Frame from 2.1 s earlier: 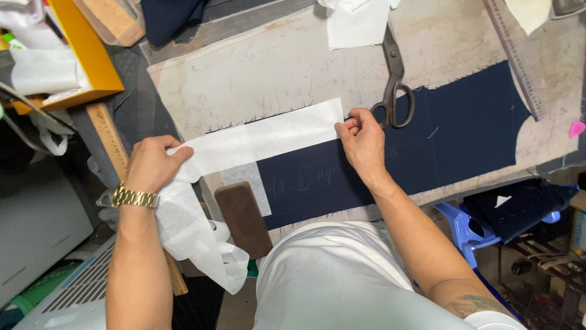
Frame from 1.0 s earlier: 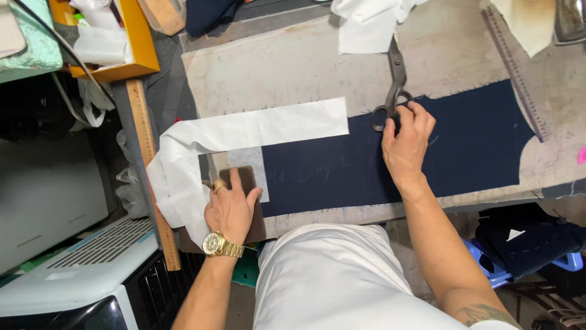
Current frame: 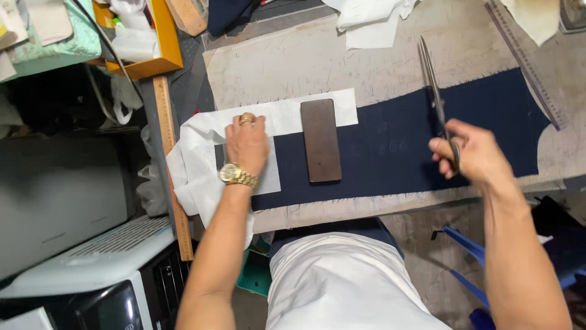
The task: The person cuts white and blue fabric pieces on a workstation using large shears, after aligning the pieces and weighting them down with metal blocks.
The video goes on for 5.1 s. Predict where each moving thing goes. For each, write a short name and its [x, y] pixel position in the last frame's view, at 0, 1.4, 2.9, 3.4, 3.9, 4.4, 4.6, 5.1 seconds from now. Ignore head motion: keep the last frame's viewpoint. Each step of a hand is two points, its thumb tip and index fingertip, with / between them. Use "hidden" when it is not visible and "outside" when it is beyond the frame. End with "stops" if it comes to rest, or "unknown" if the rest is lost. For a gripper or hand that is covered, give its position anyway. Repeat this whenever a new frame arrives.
large dark metal shears: [440, 112] [279, 179] [388, 170] [416, 139] [441, 114] [434, 107] [441, 107] [432, 106]
left hand: [263, 131]/[264, 122] [234, 137]/[243, 119] [260, 141]/[266, 130] [341, 134]/[319, 119] [355, 127]/[351, 116] [358, 112]/[346, 111] [345, 109]/[344, 110] [351, 111]/[348, 111]
right hand: [426, 145]/[441, 125] [269, 201]/[275, 202] [386, 203]/[382, 201] [439, 157]/[433, 156] [467, 126]/[457, 129] [460, 112]/[455, 112] [472, 112]/[464, 115] [464, 115]/[459, 112]

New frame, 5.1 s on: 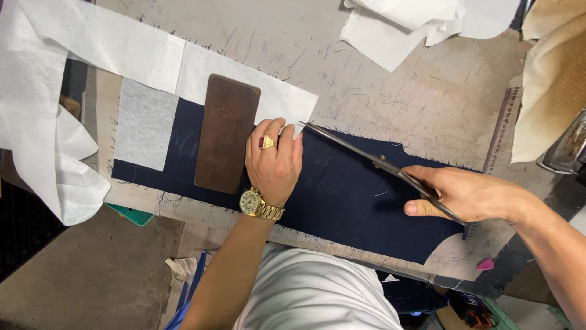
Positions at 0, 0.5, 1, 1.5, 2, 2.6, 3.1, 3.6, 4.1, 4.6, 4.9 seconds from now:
large dark metal shears: [385, 168] [375, 156] [381, 168] [316, 204] [284, 189] [278, 181] [285, 178] [290, 193] [281, 189] [281, 181] [281, 180]
left hand: [296, 129]/[291, 127] [297, 130]/[292, 126] [291, 126]/[290, 126] [277, 115]/[273, 112] [277, 123]/[276, 124] [277, 121]/[274, 124] [275, 121]/[273, 125] [284, 128]/[280, 128] [282, 125]/[280, 126] stops
right hand: [405, 210]/[402, 193] [393, 197]/[394, 181] [404, 213]/[395, 191] [312, 250]/[308, 231] [262, 225]/[264, 214] [249, 213]/[263, 199] [260, 212]/[263, 203] [268, 228]/[270, 219] [263, 227]/[265, 214] [256, 216]/[269, 197] [255, 214]/[270, 198]

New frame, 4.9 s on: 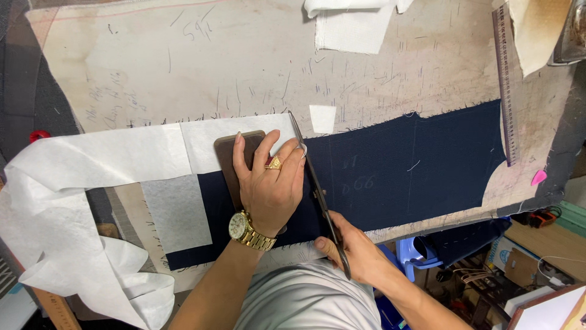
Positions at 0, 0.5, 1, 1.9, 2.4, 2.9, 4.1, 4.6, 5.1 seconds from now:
large dark metal shears: [320, 196] [333, 190] [409, 178] [382, 224] [344, 228] [333, 216] [414, 107] [419, 107] [419, 107]
long wide white interfacing strip: [48, 183] [48, 183] [48, 183] [48, 183] [48, 183] [48, 183] [67, 210] [79, 173] [128, 267]
small white interfacing offcut: [322, 118] [322, 118] [337, 122] hidden hidden hidden hidden hidden hidden
left hand: [302, 150]/[301, 150] [314, 155]/[301, 154] [330, 130]/[322, 136] [343, 191]/[344, 168] [284, 194]/[288, 181] [287, 197]/[291, 185] [173, 319]/outside [117, 269]/[76, 255] outside
right hand: [315, 240]/[317, 215] [331, 236]/[323, 220] [402, 222]/[400, 200] [390, 267]/[390, 265] [342, 267]/[344, 267] [325, 255]/[326, 241] [433, 156]/[438, 140] [251, 255]/[250, 235] outside

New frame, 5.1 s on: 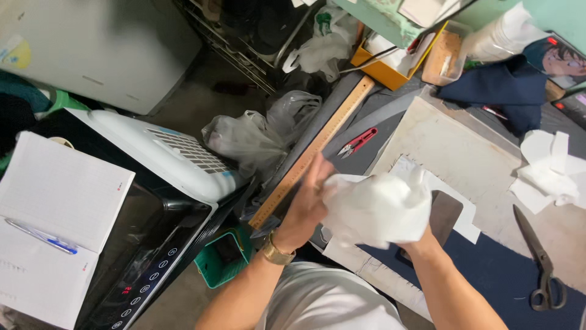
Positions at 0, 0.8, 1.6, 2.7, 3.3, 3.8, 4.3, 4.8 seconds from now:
large dark metal shears: [542, 264] [542, 264] [542, 264] [542, 264] [541, 237] [555, 237] stops
brown rectangular metal weight block: [435, 225] [435, 225] [435, 225] [435, 225] [457, 231] [481, 135] [475, 137] [475, 137]
long wide white interfacing strip: [375, 209] [265, 96] hidden hidden hidden hidden hidden hidden
left hand: [333, 211]/[321, 155] [266, 118]/[262, 113] [265, 146]/[254, 131] [363, 164]/[366, 167] [459, 257]/[470, 220] [464, 167]/[483, 155] [361, 186]/[366, 177] [262, 121]/[263, 120]
right hand: [330, 227]/[330, 180] [394, 124]/[404, 113] [386, 136]/[393, 127] [517, 266]/[522, 262] [547, 238]/[550, 234] [552, 304]/[558, 303] [521, 248]/[526, 246] [467, 224]/[471, 214]

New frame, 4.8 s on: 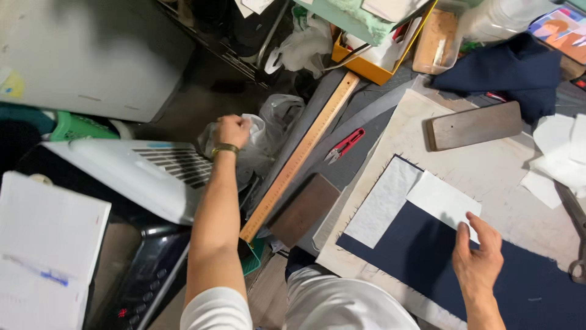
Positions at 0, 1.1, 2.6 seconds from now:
narrow translucent white interfacing strip: [249, 126] [466, 324] [385, 226]
left hand: [244, 126]/[247, 125] outside/[462, 315] [297, 229]/[310, 199]
right hand: [463, 225]/[467, 215] outside outside/[556, 328]

